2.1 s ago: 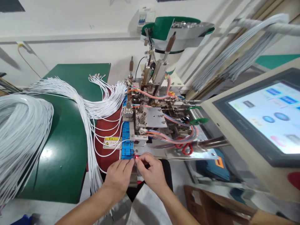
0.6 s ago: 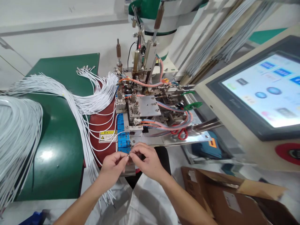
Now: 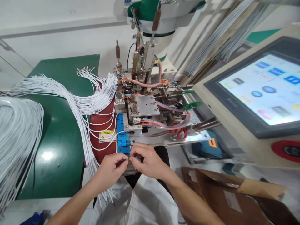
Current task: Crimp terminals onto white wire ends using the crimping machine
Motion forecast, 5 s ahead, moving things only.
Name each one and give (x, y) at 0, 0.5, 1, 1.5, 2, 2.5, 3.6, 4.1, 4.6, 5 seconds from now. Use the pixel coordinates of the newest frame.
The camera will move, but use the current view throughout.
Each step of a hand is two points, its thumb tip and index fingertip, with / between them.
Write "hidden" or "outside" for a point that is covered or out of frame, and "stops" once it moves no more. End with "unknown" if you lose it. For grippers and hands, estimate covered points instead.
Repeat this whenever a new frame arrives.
white wire: (128, 157) (127, 153) (128, 152) (124, 143) (123, 143) (124, 143) (118, 134) stops
white wire: hidden hidden hidden hidden hidden hidden (121, 170) (130, 155) stops
left hand: (127, 161)/(130, 165) (126, 154)/(128, 152) (128, 154)/(127, 146) (119, 145)/(123, 144) (117, 145)/(122, 145) (117, 147)/(122, 145) (114, 169)/(117, 171) (133, 158)/(133, 155) (129, 157)/(132, 157) (127, 156)/(129, 157)
right hand: (133, 157)/(132, 161) (132, 150)/(131, 151) (134, 150)/(132, 152) (134, 144)/(133, 146) (134, 142)/(133, 146) (133, 139)/(134, 147) (147, 144)/(143, 152) (138, 151)/(134, 155) (134, 153)/(134, 156) (132, 152)/(132, 156)

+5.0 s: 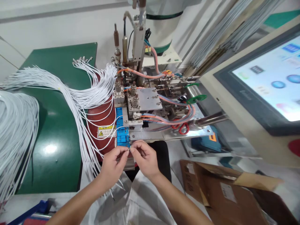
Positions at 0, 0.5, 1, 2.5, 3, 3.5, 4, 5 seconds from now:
white wire: (128, 150) (126, 149) (127, 148) (123, 140) (116, 129) stops
left hand: (126, 152)/(128, 153) (124, 151)/(126, 151) (125, 151)/(127, 146) (116, 143)/(121, 141) (105, 167)/(107, 169) (120, 158)/(127, 152) (125, 151)/(129, 148) (125, 151)/(127, 150)
right hand: (131, 149)/(131, 152) (131, 147)/(130, 153) (130, 146)/(130, 149) (132, 135)/(134, 143) (151, 133)/(146, 141) (154, 151)/(142, 150) (137, 145)/(131, 146) (130, 149)/(129, 151)

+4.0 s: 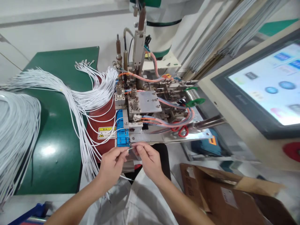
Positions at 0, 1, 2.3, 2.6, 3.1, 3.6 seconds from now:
white wire: (128, 149) (127, 150) (126, 150) (127, 149) (124, 142) (124, 142)
left hand: (125, 153)/(129, 149) (125, 152)/(127, 152) (125, 152)/(126, 144) (124, 151)/(124, 142) (119, 143)/(123, 142) (119, 142)/(122, 143)
right hand: (137, 147)/(131, 148) (130, 150)/(129, 153) (130, 149)/(129, 153) (133, 148)/(132, 152) (133, 141)/(132, 145) (133, 137)/(132, 142)

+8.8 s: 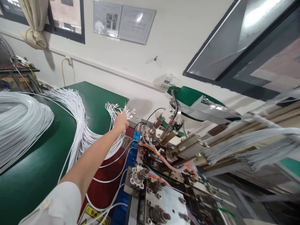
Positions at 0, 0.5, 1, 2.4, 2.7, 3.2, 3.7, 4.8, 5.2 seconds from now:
bunch of white wires with metal terminals: (114, 134) (106, 130) (100, 145) (109, 149) stops
left hand: (125, 121)/(123, 113) (111, 118)/(106, 114) (106, 144)/(103, 133) outside outside outside outside outside outside

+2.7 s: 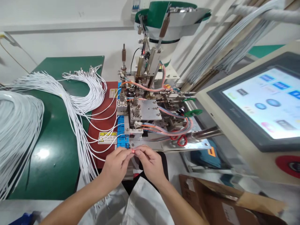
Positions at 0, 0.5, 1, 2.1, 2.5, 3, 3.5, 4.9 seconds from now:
white wire: (131, 152) (129, 150) (128, 150) (129, 149) (125, 146) (124, 146) (123, 145) (117, 136)
left hand: (131, 155)/(135, 150) (128, 152)/(131, 156) (126, 152)/(128, 154) (127, 150)/(128, 146) (118, 147)/(124, 146) (117, 147)/(122, 148) (116, 151)/(121, 148) (111, 165)/(113, 168)
right hand: (137, 151)/(134, 152) (134, 151)/(132, 153) (132, 151)/(130, 155) (134, 149)/(132, 152) (134, 146)/(133, 151) (133, 144)/(132, 149) (137, 141)/(137, 148) (124, 180)/(123, 161)

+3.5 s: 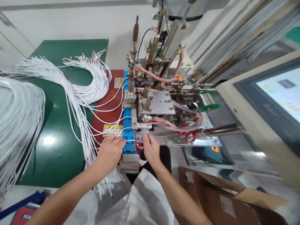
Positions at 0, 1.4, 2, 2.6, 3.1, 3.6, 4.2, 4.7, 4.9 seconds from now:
white wire: (129, 140) (123, 129) stops
white wire: hidden (123, 162) (130, 157) (135, 151) (133, 150) (133, 159) (132, 150) (130, 143) (129, 140)
left hand: (121, 145)/(127, 142) (117, 160)/(119, 163) (127, 161)/(131, 156) (133, 152)/(134, 153) (132, 153)/(133, 155) (131, 160)/(133, 166) (132, 153)/(133, 150) (125, 145)/(129, 145) (123, 142)/(128, 142)
right hand: (144, 135)/(143, 143) (131, 177)/(130, 157) (143, 156)/(139, 158) (140, 153)/(138, 152) (139, 151)/(137, 155) (138, 158)/(137, 162) (136, 148)/(135, 152) (141, 142)/(139, 145) (140, 142)/(138, 145)

